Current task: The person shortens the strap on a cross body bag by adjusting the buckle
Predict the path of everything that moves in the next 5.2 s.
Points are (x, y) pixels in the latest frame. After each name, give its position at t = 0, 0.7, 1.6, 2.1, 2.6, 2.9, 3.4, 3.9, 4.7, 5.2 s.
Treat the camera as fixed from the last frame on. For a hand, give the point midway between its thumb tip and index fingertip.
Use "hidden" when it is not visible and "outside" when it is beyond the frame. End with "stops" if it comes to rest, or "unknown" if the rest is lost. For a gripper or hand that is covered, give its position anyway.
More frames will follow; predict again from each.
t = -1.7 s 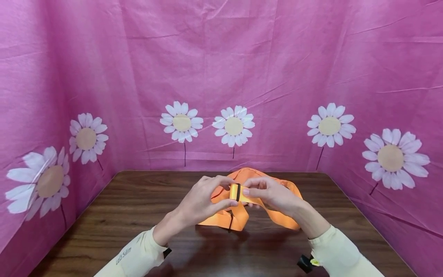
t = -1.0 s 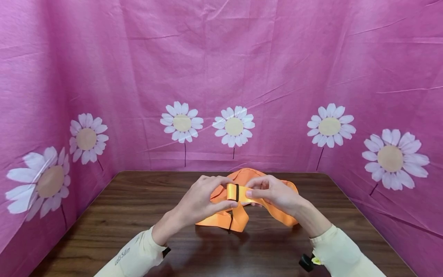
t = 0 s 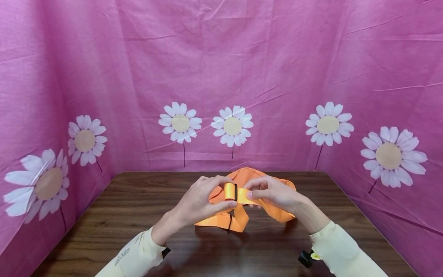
right hand: (250, 199) (246, 201) (258, 182) (253, 186) (248, 196) (251, 196) (247, 198) (252, 196) (250, 197) (248, 198)

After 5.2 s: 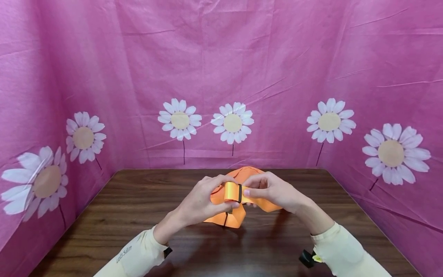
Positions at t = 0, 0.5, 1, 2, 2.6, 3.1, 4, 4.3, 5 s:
right hand: (248, 196) (250, 195) (245, 198) (262, 175) (267, 171) (245, 193) (251, 193) (248, 193) (248, 189)

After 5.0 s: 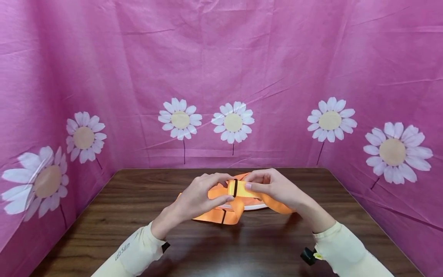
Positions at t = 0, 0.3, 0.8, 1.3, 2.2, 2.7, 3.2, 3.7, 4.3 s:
right hand: (249, 189) (253, 188) (248, 190) (244, 192) (244, 194) (247, 192) (248, 192) (242, 197) (249, 188)

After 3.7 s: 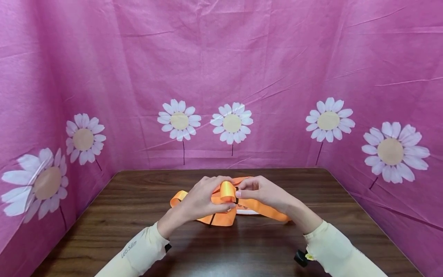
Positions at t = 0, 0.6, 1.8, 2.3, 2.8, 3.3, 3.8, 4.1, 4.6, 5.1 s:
right hand: (240, 197) (248, 188) (254, 183) (242, 197) (250, 193) (246, 196) stops

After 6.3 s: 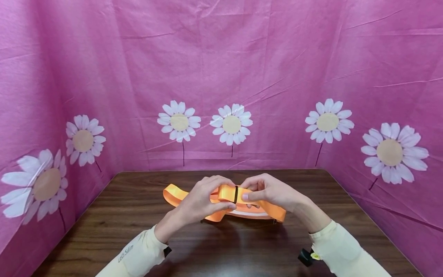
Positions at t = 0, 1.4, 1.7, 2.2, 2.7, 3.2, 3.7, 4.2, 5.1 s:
left hand: (239, 200) (242, 200) (240, 193) (239, 195) (232, 191) (226, 190) (221, 194) (216, 194) (237, 195)
right hand: (245, 199) (243, 202) (245, 200) (248, 191) (254, 182) (258, 176) (264, 170) (267, 169) (243, 196)

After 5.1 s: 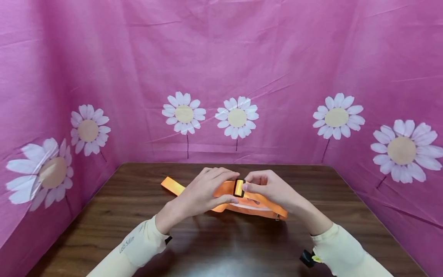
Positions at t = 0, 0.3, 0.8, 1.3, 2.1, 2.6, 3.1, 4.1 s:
right hand: (248, 191) (246, 195) (253, 195) (249, 192) (254, 191) (253, 189) (258, 185) (248, 192)

